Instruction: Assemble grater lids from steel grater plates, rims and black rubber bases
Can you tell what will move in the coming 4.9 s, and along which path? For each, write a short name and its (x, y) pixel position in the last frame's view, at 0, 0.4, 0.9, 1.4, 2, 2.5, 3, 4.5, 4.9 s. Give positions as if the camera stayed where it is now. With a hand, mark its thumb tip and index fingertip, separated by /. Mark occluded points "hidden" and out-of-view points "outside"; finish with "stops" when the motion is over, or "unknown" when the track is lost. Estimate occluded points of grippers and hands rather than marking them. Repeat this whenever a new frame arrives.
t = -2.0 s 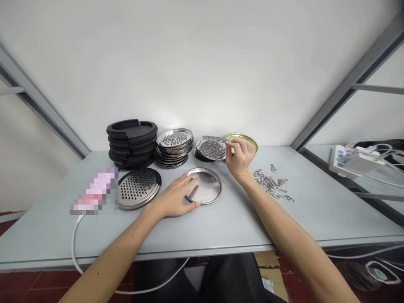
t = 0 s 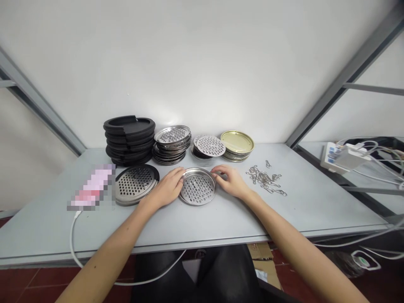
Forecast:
left hand: (182, 180)/(188, 171) (195, 206)/(192, 171) (194, 206)/(194, 171) (194, 205)/(193, 170) (193, 207)/(193, 169) (192, 208)/(193, 169) (192, 208)/(192, 173) (194, 207)/(192, 171) (190, 198)/(189, 170)

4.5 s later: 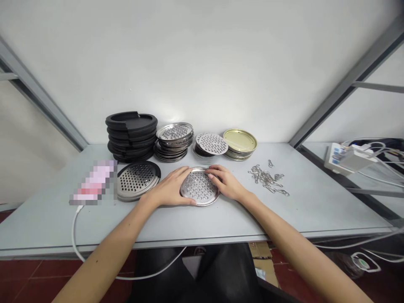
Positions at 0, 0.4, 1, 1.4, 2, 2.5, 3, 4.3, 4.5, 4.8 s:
shallow round steel dish: (200, 186) (202, 184) (206, 189) (205, 187) stops
flat steel grater plate: (200, 186) (202, 184) (206, 189) stops
left hand: (195, 205)/(194, 168) (192, 195)/(190, 168) (196, 208)/(194, 175) (197, 204)/(195, 175) (201, 205)/(197, 175) (201, 206)/(197, 175) unknown
right hand: (209, 176)/(204, 173) (212, 172)/(211, 179) (214, 171)/(216, 183) (209, 177)/(208, 171) (206, 179)/(206, 170) (206, 180)/(206, 171) (206, 178)/(205, 172) stops

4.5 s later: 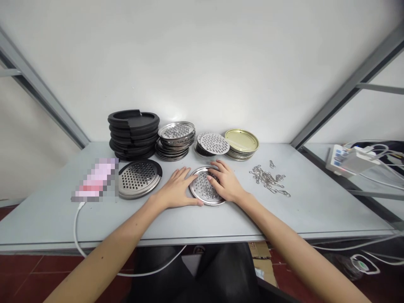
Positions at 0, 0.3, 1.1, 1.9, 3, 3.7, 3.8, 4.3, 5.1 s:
shallow round steel dish: (210, 186) (209, 186) (209, 186) (202, 178) (204, 178) (205, 178) (205, 178) (212, 180) (212, 180)
flat steel grater plate: (209, 186) (209, 186) (209, 186) (202, 178) stops
right hand: (208, 177)/(206, 171) (206, 179)/(206, 173) (205, 177)/(203, 175) (216, 168)/(213, 168) (216, 173)/(214, 174) (217, 172)/(216, 175) (218, 172)/(216, 174) (217, 171)/(215, 171) (219, 169)/(216, 169)

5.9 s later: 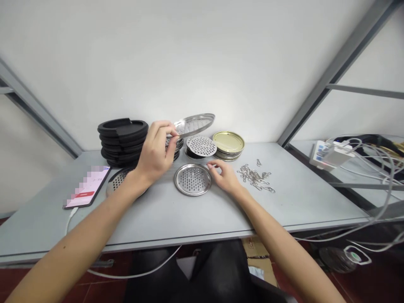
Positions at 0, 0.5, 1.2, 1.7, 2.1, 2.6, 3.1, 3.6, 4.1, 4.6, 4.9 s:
shallow round steel dish: (193, 179) (193, 179) (193, 179) (188, 185) (186, 185) hidden hidden hidden hidden hidden hidden
rimmed perforated steel lid: (191, 126) (199, 157) (191, 171) (191, 174) (190, 174) (191, 176) (192, 177) (191, 179) stops
left hand: (176, 137)/(177, 137) (175, 162)/(176, 163) (173, 166)/(173, 159) (187, 193)/(176, 160) (185, 189)/(175, 161) (186, 195)/(177, 163) (188, 197)/(179, 166) stops
right hand: (210, 166)/(206, 164) (217, 164)/(222, 150) (207, 165)/(205, 156) (203, 170)/(202, 163) (202, 192)/(201, 164) (204, 192)/(201, 162) (206, 193)/(201, 162) (205, 195)/(199, 164) (204, 198)/(199, 167) stops

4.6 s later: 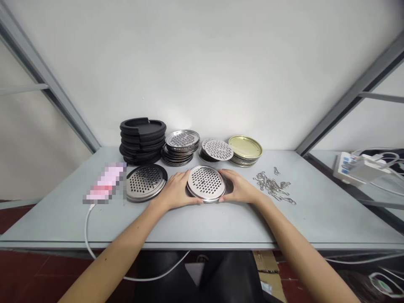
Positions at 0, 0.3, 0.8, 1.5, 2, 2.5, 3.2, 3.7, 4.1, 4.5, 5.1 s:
rimmed perforated steel lid: (206, 183) (206, 182) (206, 182) (207, 182) (205, 182) (207, 183) (207, 183) (206, 183) (207, 184) (208, 175) (209, 174)
left hand: (203, 204)/(195, 170) (203, 204)/(195, 169) (203, 203)/(194, 169) (203, 205)/(197, 171) (203, 202)/(198, 170) (202, 204)/(199, 170) (202, 205)/(199, 171) (202, 204)/(196, 171) (202, 203)/(195, 174) (200, 186)/(195, 172) (196, 181)/(199, 173)
right hand: (220, 203)/(214, 170) (219, 203)/(215, 171) (220, 202)/(215, 168) (220, 203)/(215, 171) (219, 202)/(215, 169) (219, 203)/(215, 170) (220, 204)/(215, 172) (219, 204)/(215, 172) (219, 204)/(217, 172) (220, 188)/(218, 166) (223, 177)/(223, 163)

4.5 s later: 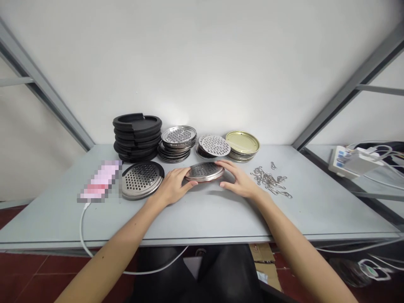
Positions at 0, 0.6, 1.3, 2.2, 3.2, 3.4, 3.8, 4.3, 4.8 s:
rimmed perforated steel lid: (205, 171) (206, 170) (204, 171) (205, 169) (207, 172) (205, 173) (204, 177) (203, 177) (206, 180)
left hand: (196, 182)/(192, 169) (193, 177)/(195, 170) (195, 181)/(194, 163) (187, 174)/(191, 162) (198, 190)/(195, 167) (199, 190)/(199, 172) (198, 196)/(201, 178) (196, 187)/(193, 168) (200, 190)/(199, 171)
right hand: (217, 184)/(214, 162) (220, 173)/(219, 159) (222, 175)/(216, 168) (222, 173)/(217, 166) (223, 172)/(217, 166) (221, 176)/(216, 169) (213, 193)/(210, 173) (211, 187)/(208, 168) (207, 190)/(205, 168)

